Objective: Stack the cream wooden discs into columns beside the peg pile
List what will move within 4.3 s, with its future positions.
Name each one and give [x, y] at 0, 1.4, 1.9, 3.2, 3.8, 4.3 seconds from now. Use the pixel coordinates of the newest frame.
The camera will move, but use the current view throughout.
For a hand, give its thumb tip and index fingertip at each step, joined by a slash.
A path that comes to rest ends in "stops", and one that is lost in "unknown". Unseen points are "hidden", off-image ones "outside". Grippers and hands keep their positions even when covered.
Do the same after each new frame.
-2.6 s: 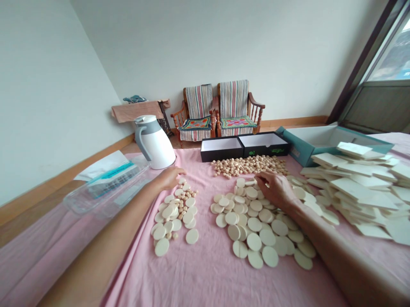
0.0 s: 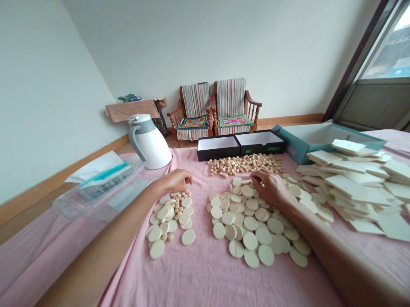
cream wooden disc: [186, 202] [186, 202] [186, 202] [186, 202] [187, 202] [192, 196]
left hand: [185, 186]/[192, 186] [193, 183]/[198, 182] [193, 175]/[199, 172] [183, 181]/[186, 181] [179, 204]/[191, 202] [191, 200]/[198, 197]

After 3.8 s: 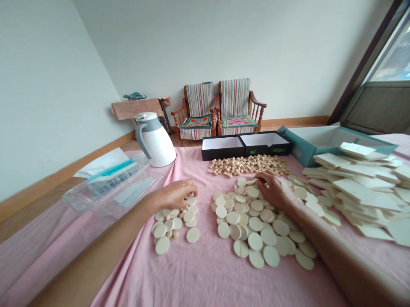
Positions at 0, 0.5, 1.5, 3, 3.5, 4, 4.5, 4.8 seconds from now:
cream wooden disc: [192, 200] [197, 194] hidden hidden hidden hidden hidden hidden
left hand: [184, 202]/[196, 200] [196, 199]/[203, 195] [195, 191]/[202, 188] [187, 191]/[191, 193] [229, 158]/[232, 157] [189, 185]/[191, 185] [169, 212]/[172, 207] [191, 206]/[194, 197]

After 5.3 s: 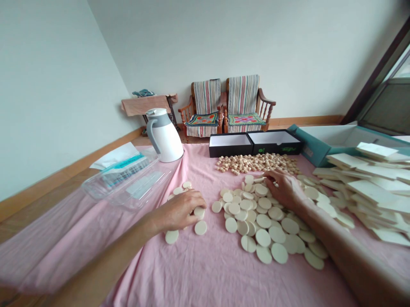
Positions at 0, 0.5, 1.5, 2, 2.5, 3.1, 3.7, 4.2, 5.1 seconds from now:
cream wooden disc: [172, 236] [172, 236] [172, 236] [172, 236] [172, 236] [175, 229] [172, 226] [177, 215] [185, 199]
bunch of cream discs and wooden pegs: [179, 193] [179, 193] [179, 193] [179, 193] [179, 193] [183, 206] [187, 201] [191, 196] [198, 188]
left hand: [201, 216]/[209, 213] [200, 203]/[206, 201] [197, 216]/[205, 214] [196, 229]/[206, 230] [229, 202]/[234, 184] [186, 242]/[195, 202] [210, 193]/[211, 177] unknown

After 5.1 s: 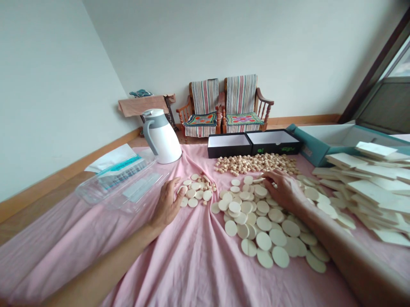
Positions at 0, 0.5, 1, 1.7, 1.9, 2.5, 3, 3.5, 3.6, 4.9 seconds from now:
bunch of cream discs and wooden pegs: [196, 190] [186, 195] [186, 195] [200, 187] [205, 183] [205, 193] stops
left hand: [183, 188]/[181, 177] [171, 201]/[170, 185] [169, 200]/[171, 186] [161, 196]/[166, 185] [164, 197]/[170, 189] [197, 181]/[199, 177] [201, 190]/[201, 178] [202, 189]/[201, 176] [203, 190]/[202, 177] [198, 184]/[200, 176]
right hand: [265, 180]/[262, 179] [266, 180]/[262, 179] [234, 182]/[232, 181] [176, 198]/[179, 194] [184, 196]/[186, 191] [235, 184]/[238, 188] [234, 186]/[238, 192] [235, 186]/[239, 191] [235, 186]/[239, 191] [213, 182]/[205, 180]

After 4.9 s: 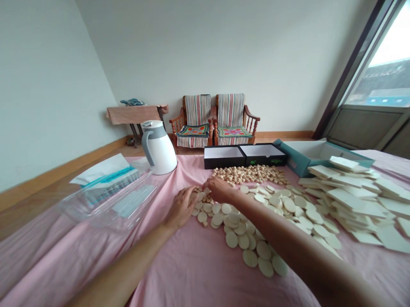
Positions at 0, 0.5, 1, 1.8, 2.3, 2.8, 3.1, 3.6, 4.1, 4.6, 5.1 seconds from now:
left hand: [198, 196]/[199, 187] [192, 189]/[193, 183] [185, 187]/[189, 184] [187, 187]/[190, 184] [187, 188]/[190, 184] [187, 187]/[190, 184] [187, 187]/[190, 184] [188, 188]/[191, 184] [187, 187]/[190, 183] [185, 187]/[188, 183] [184, 186]/[187, 182]
right hand: [212, 193]/[204, 191] [281, 189]/[274, 185] [203, 199]/[197, 195] [238, 192]/[230, 189] [211, 194]/[207, 196] [211, 193]/[207, 195] [213, 188]/[208, 188] [212, 197]/[208, 199] [211, 181]/[205, 180] [203, 187]/[202, 188] [196, 189]/[192, 186]

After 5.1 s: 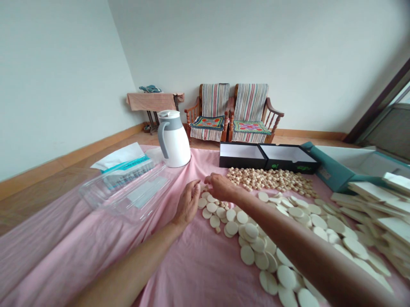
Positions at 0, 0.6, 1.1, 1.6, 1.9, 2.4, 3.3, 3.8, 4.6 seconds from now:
left hand: [198, 185]/[201, 181] [201, 187]/[203, 182] [204, 193]/[203, 183] [207, 189]/[214, 191] [217, 180]/[221, 183] [229, 204]/[234, 207] [234, 188]/[237, 188] [226, 207]/[235, 209] [227, 189]/[231, 189]
right hand: [209, 189]/[205, 184] [215, 187]/[213, 184] [257, 197]/[251, 196] [268, 213]/[262, 213] [267, 213]/[262, 214] [264, 214]/[262, 217] stops

